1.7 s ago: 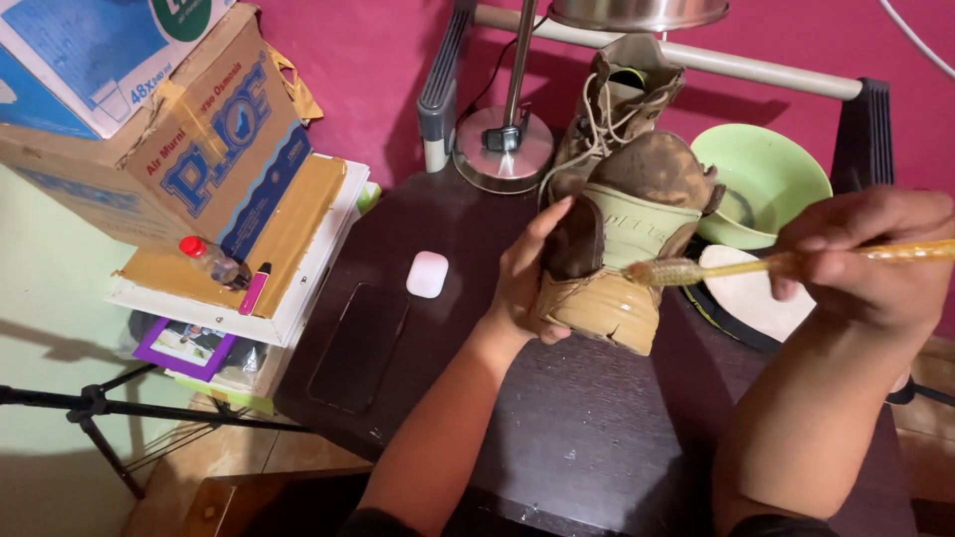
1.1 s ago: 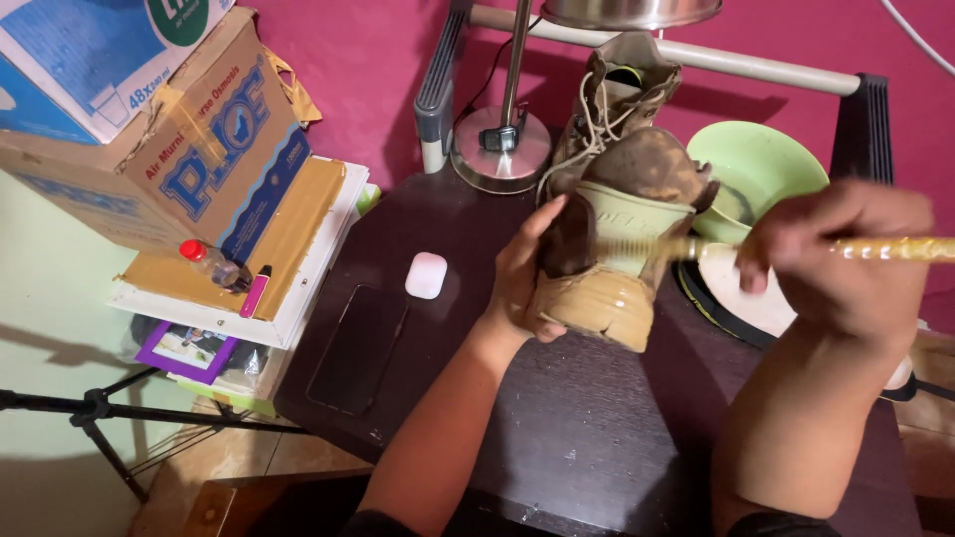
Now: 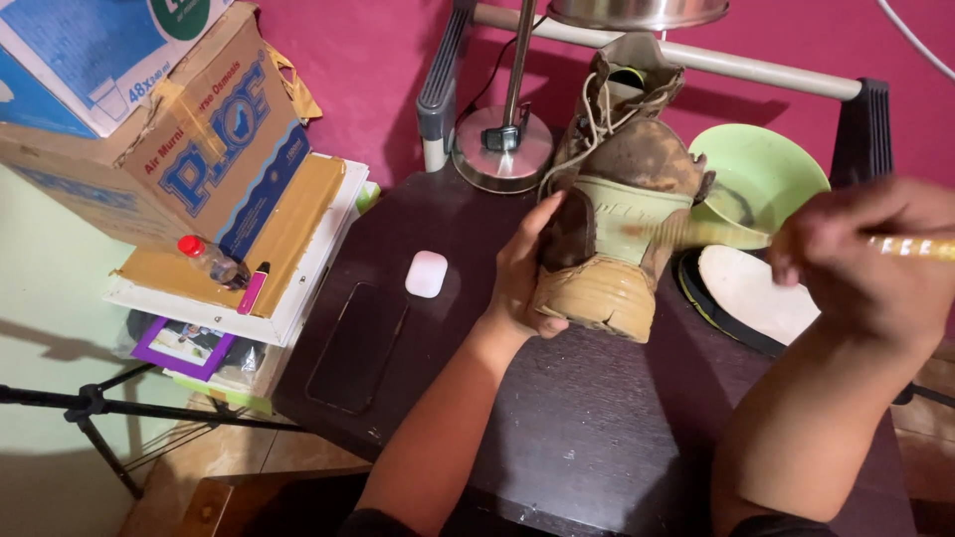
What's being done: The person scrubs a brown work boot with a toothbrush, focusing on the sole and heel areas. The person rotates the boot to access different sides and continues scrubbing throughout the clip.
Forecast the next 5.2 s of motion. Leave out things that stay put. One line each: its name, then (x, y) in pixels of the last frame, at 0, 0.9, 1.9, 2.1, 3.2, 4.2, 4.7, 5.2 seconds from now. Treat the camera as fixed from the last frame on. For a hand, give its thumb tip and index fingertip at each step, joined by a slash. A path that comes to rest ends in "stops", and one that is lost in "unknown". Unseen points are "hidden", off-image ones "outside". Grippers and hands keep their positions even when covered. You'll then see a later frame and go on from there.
brown work boot without laces: (624, 228) (645, 382) (558, 375) (563, 358) (604, 347) (589, 371) (570, 351) (619, 386)
yellow toothbrush: (798, 242) (745, 358) (718, 418) (706, 398) (646, 422) (657, 358) (688, 409) (732, 427)
left hand: (561, 321)/(555, 196) (630, 388)/(646, 280) (533, 278)/(525, 279) (519, 262)/(518, 270) (537, 227)/(559, 257) (610, 282)/(639, 326) (531, 236)/(580, 290) (658, 326)/(671, 341)
right hand: (817, 223)/(838, 231) (813, 381)/(752, 347) (730, 437)/(728, 416) (718, 418)/(718, 398) (640, 449)/(638, 413) (636, 370)/(635, 350) (667, 416)/(674, 398) (698, 446)/(737, 429)

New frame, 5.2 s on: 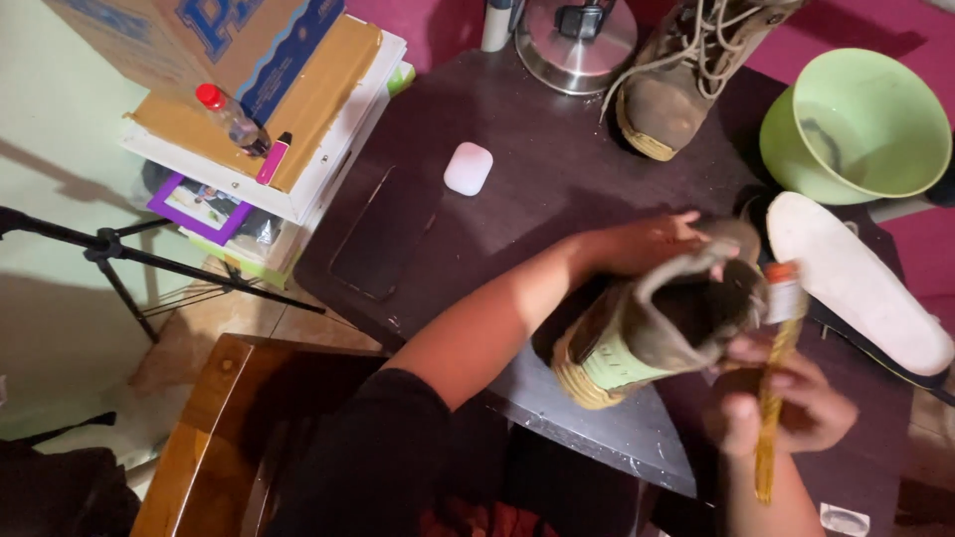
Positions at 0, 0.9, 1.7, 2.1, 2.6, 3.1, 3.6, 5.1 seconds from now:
brown work boot without laces: (657, 321) (640, 270) (639, 255) (650, 262) (654, 261) (663, 253) (680, 247) (674, 271)
yellow toothbrush: (773, 380) (707, 357) (684, 374) (694, 395) (696, 403) (731, 390) (740, 385) hidden
left hand: (721, 265)/(724, 285) (603, 145)/(618, 200) (606, 146)/(626, 144) (603, 135)/(623, 182) (594, 132)/(616, 180) (596, 138)/(620, 124) (611, 131)/(621, 142) (620, 135)/(644, 194)
right hand: (730, 392)/(777, 383) (640, 382)/(697, 347) (652, 363)/(664, 358) (674, 409)/(669, 371) (669, 417)/(687, 390) (698, 434)/(726, 397) (737, 399)/(766, 406) (804, 393)/(782, 357)

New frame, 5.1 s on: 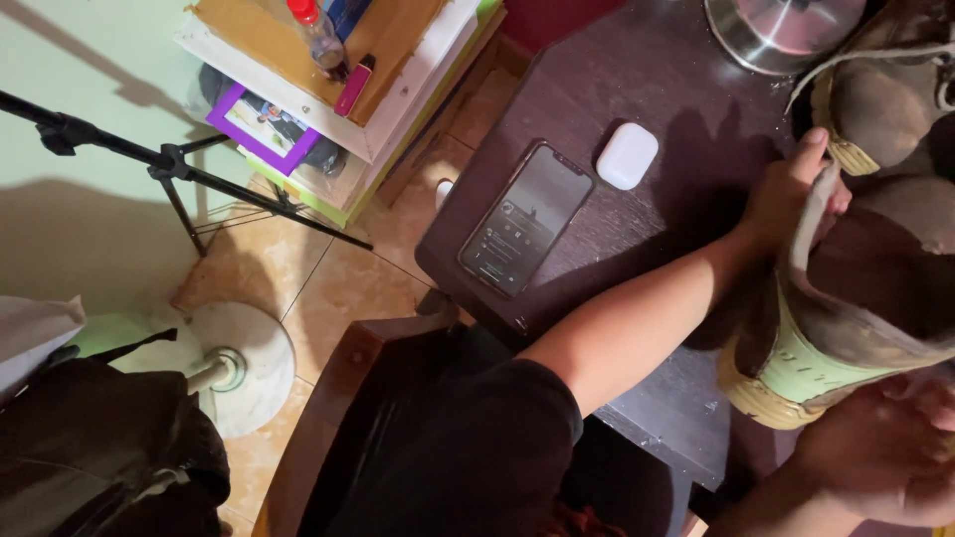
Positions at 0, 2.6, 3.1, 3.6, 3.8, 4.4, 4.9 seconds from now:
brown work boot without laces: (851, 306) (845, 282) (785, 274) (786, 278) (796, 292) (830, 311) (809, 279)
yellow toothbrush: hidden outside (892, 433) (847, 430) (856, 405) (867, 446) (871, 368)
left hand: (826, 127)/(836, 208) (789, 112)/(800, 168) (741, 116)/(778, 177) (774, 112)/(793, 188) (823, 118)/(810, 200) (791, 204)/(793, 208) (783, 207)/(826, 136)
right hand: outside (947, 445)/(943, 397) (861, 434)/(890, 427) (844, 449)/(826, 431) (832, 421)/(831, 417) (864, 444)/(906, 446) (871, 387)/(874, 370)

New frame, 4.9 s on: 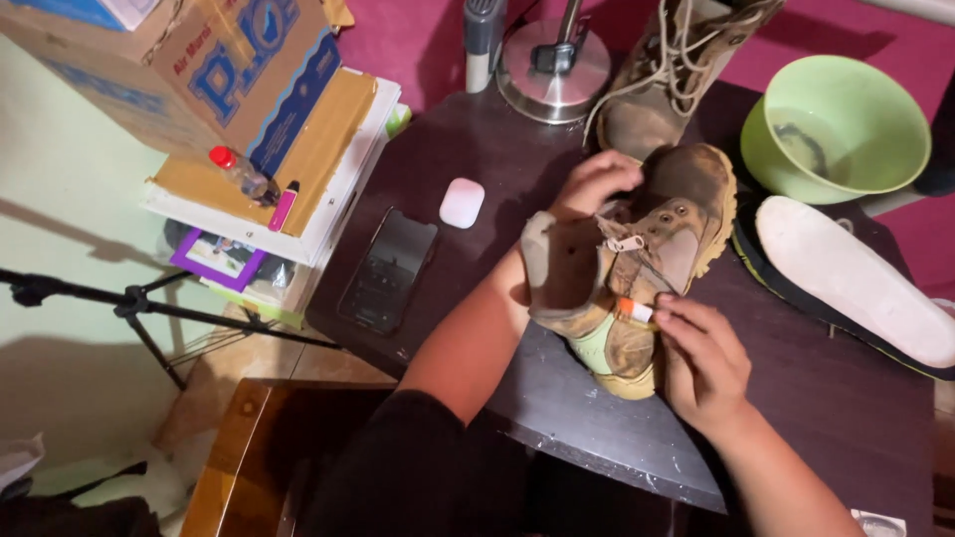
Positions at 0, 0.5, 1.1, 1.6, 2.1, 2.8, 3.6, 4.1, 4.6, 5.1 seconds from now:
yellow toothbrush: (657, 318) (661, 325) (643, 340) (623, 342) (628, 353) (643, 340) (636, 342) (624, 346) stops
left hand: (619, 220)/(635, 161) (636, 195)/(671, 187) (627, 192)/(662, 186) (624, 192)/(658, 193) (629, 195)/(662, 190) (630, 199)/(659, 194) (638, 198)/(664, 189) stops
right hand: (664, 334)/(657, 318) (666, 336)/(663, 325) (671, 347)/(649, 341) (664, 354)/(643, 345) (655, 360)/(637, 357) (665, 350)/(646, 345) (664, 353)/(644, 343) (655, 357)/(635, 348) (651, 357)/(632, 349) (642, 354)/(625, 346)

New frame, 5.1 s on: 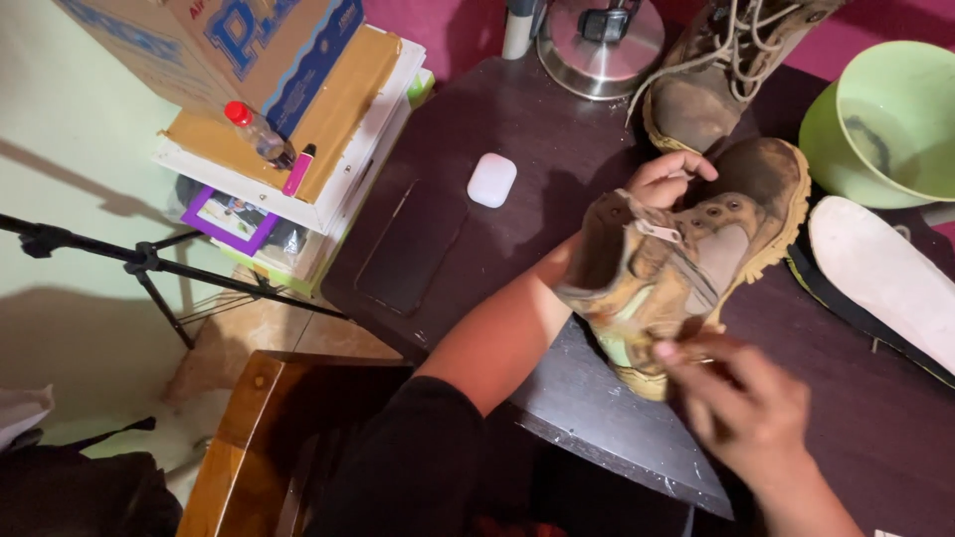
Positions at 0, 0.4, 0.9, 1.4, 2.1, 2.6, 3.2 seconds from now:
yellow toothbrush: (661, 346) (678, 329) (713, 334) (714, 337) (670, 364) (673, 357) (721, 332)
right hand: (687, 357)/(670, 348) (690, 349)/(679, 335) (737, 367)/(729, 322) (736, 379)/(727, 362) (702, 391)/(699, 378) (703, 382)/(701, 378) (743, 366)/(752, 388)

